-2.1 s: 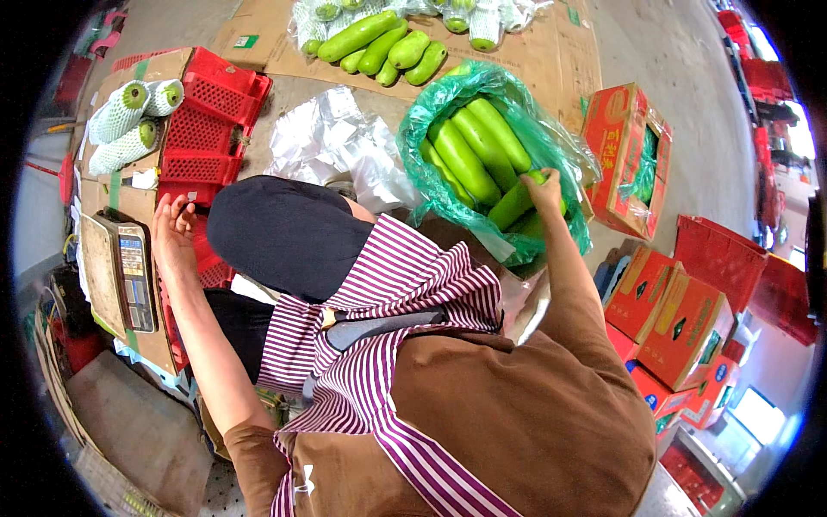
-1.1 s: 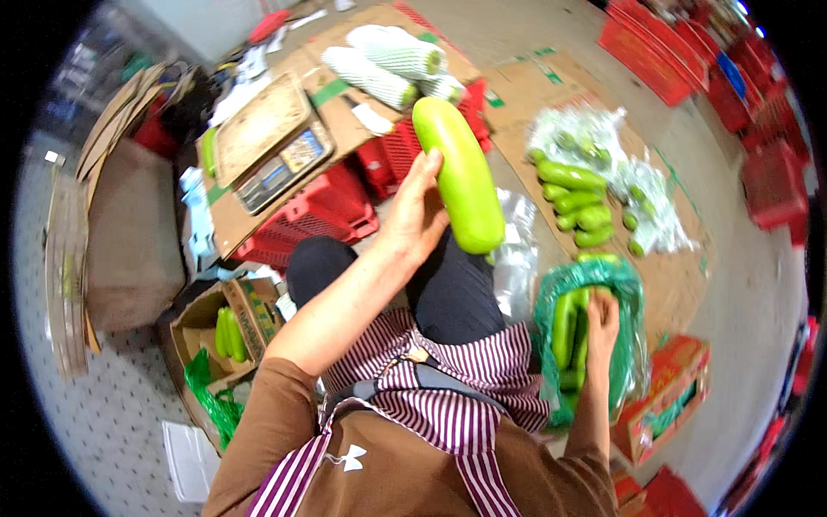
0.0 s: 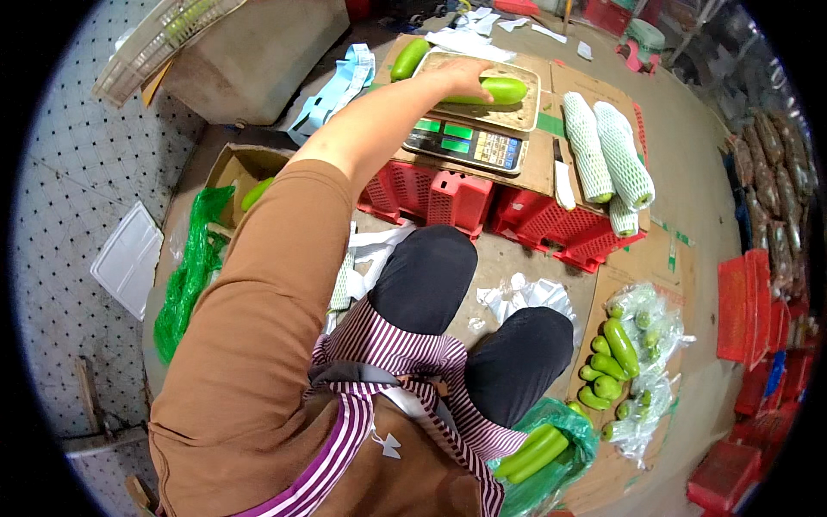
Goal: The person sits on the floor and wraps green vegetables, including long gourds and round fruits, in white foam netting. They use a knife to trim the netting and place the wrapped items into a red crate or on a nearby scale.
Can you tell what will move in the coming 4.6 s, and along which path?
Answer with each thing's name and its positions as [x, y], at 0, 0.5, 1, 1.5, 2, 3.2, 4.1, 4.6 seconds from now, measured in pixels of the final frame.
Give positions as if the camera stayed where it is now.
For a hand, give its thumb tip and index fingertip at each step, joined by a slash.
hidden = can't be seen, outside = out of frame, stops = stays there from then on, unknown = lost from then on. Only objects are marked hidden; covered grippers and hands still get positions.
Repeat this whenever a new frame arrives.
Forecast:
thick light green gourd: [486, 90] [475, 88] [465, 86] [490, 87] [525, 186] [568, 217] [574, 234] [544, 219]
slender green gourd: [610, 367] [610, 367] [610, 367] [610, 367] [610, 367] [610, 371] [647, 339] [633, 256]
large green gourd: hidden hidden [493, 496] [498, 490] [510, 484] [510, 484] [510, 484] hidden
right hand: [511, 485]/[521, 478] [532, 477]/[539, 469] [494, 501]/[499, 495] [492, 487]/[496, 482] [595, 395]/[601, 394] [606, 365]/[599, 362] [636, 368]/[620, 330] [640, 292]/[604, 270]

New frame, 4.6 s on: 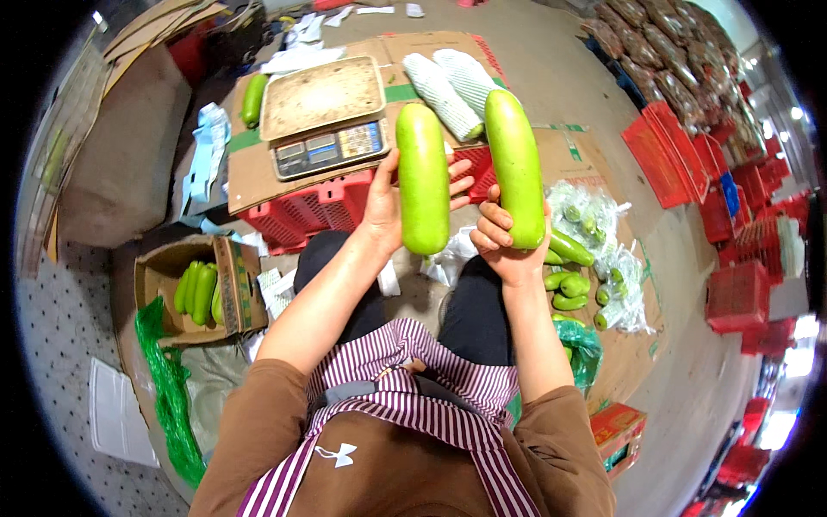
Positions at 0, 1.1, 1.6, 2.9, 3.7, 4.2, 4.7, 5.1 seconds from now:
thick light green gourd: [423, 178] [356, 204] [361, 240] [336, 245] [221, 230] [258, 228] [324, 245] [353, 255]
slender green gourd: [514, 168] [400, 209] [391, 227] [368, 229] [252, 199] [282, 198] [358, 227] [391, 240]
white foam net sleeve: hidden hidden hidden hidden [330, 292] [379, 236] [401, 233] [418, 219]
left hand: [390, 144]/[456, 153] [325, 182]/[371, 175] [342, 234]/[368, 207] [307, 223]/[353, 217] [190, 219]/[228, 191] [225, 206]/[274, 179] [296, 215]/[347, 191] [324, 229]/[371, 219]
right hand: [543, 193]/[497, 192] [416, 185]/[408, 183] [407, 205]/[390, 199] [388, 212]/[379, 193] [334, 309]/[346, 299] [399, 246]/[404, 243] [418, 223]/[401, 224] [418, 248]/[425, 243]

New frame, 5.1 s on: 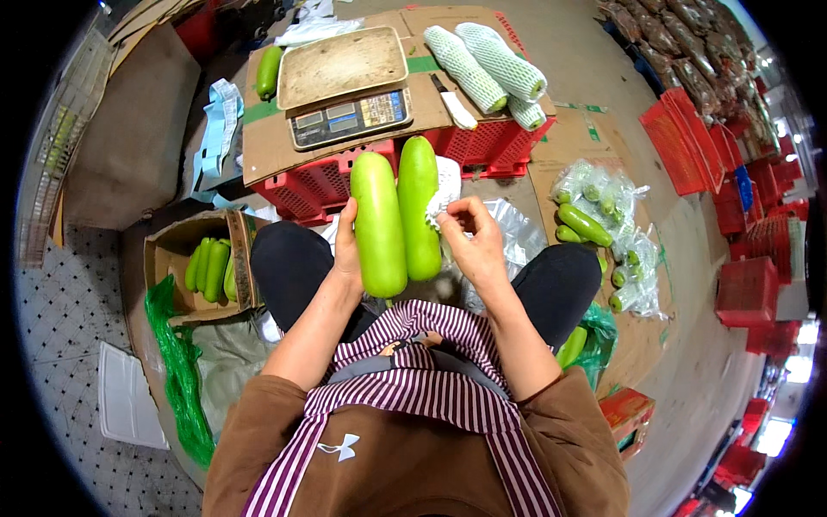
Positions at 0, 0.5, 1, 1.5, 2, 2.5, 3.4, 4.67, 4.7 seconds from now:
thick light green gourd: [377, 225] [379, 230] [376, 234] [364, 235] [395, 245] [394, 235] [408, 214] [430, 64] [430, 64]
slender green gourd: [419, 208] [418, 213] [422, 221] [405, 222] [434, 238] [428, 215] [434, 193] [448, 64] [448, 64]
white foam net sleeve: [445, 189] [444, 197] [446, 229] [454, 219] [458, 190] [410, 200] [409, 187] [436, 57] [436, 57]
left hand: [348, 197]/[395, 187] [351, 202]/[394, 193] [341, 204]/[393, 195] [341, 204]/[388, 198] [379, 218]/[416, 221] [395, 207]/[414, 194] [391, 189]/[409, 178] [448, 144]/[456, 112] [450, 150]/[458, 117]
right hand: [444, 218]/[451, 214] [445, 234]/[450, 217] [439, 204]/[433, 207] [484, 204]/[468, 202] [446, 155]/[444, 167] [391, 272]/[375, 258] [434, 257]/[452, 209] [507, 143]/[499, 140] [523, 158]/[513, 156]

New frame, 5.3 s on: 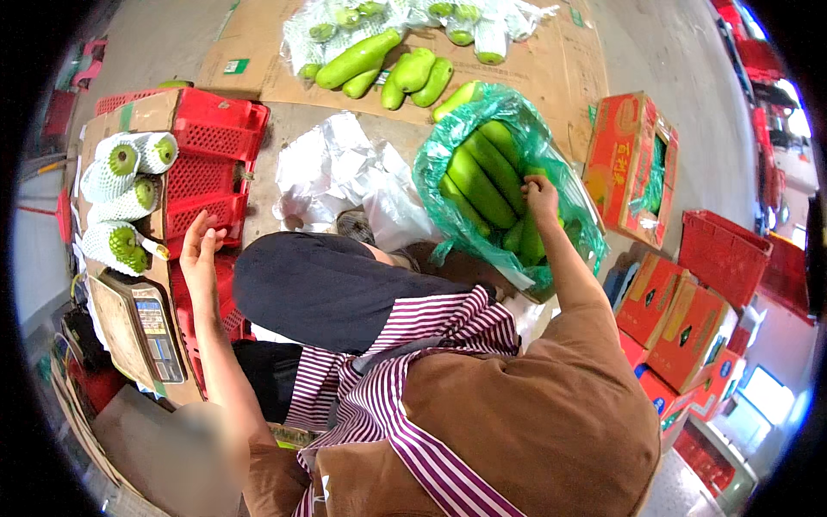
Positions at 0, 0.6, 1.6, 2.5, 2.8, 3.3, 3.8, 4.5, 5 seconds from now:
large green gourd: [532, 220] [530, 201] [157, 397] [145, 434] [141, 418] [158, 403] [165, 374] [159, 392] [155, 390]
white-handled knife: [154, 248] [154, 248] [154, 248] [154, 248] [162, 221] [177, 268] [95, 363] [100, 332] [122, 314]
left hand: [208, 230]/[206, 214] [215, 238]/[216, 223] [165, 375]/[155, 324] [169, 382]/[145, 373] [178, 363]/[149, 379] [199, 384]/[162, 360] [220, 366]/[172, 338] [214, 359]/[165, 344] [202, 358]/[156, 372]
right hand: [532, 180]/[528, 176] [521, 213]/[550, 197] [185, 321]/[164, 290] [163, 250]/[150, 232] [172, 233]/[164, 209] [207, 293]/[199, 274] [126, 393]/[120, 367] [125, 353]/[123, 341] [129, 337]/[132, 311]

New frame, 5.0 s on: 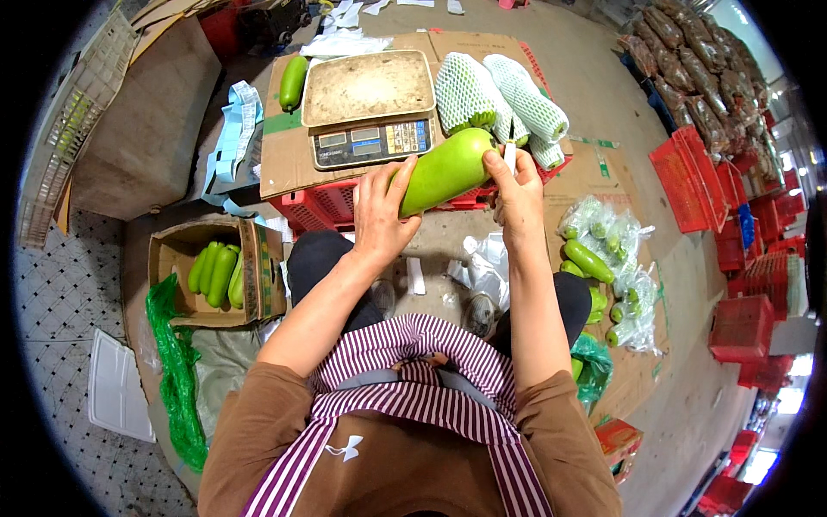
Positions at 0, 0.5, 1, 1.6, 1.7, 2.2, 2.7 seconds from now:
large green gourd: [443, 172] [450, 181] [444, 165] [377, 165] [376, 166] [381, 171] [346, 169]
white-handled knife: [510, 150] [509, 160] [525, 159] [436, 221] [430, 214] [433, 207] [478, 189]
left hand: [412, 212]/[413, 158] [409, 213]/[419, 160] [428, 206]/[413, 150] [355, 155]/[373, 147] [352, 155]/[373, 147] [350, 156]/[377, 148] [315, 162]/[338, 151]
right hand: [492, 153]/[493, 152] [506, 148]/[491, 153] [515, 157]/[509, 151] [425, 233]/[443, 219] [418, 224]/[438, 211] [434, 210]/[453, 202] [470, 196]/[481, 193]

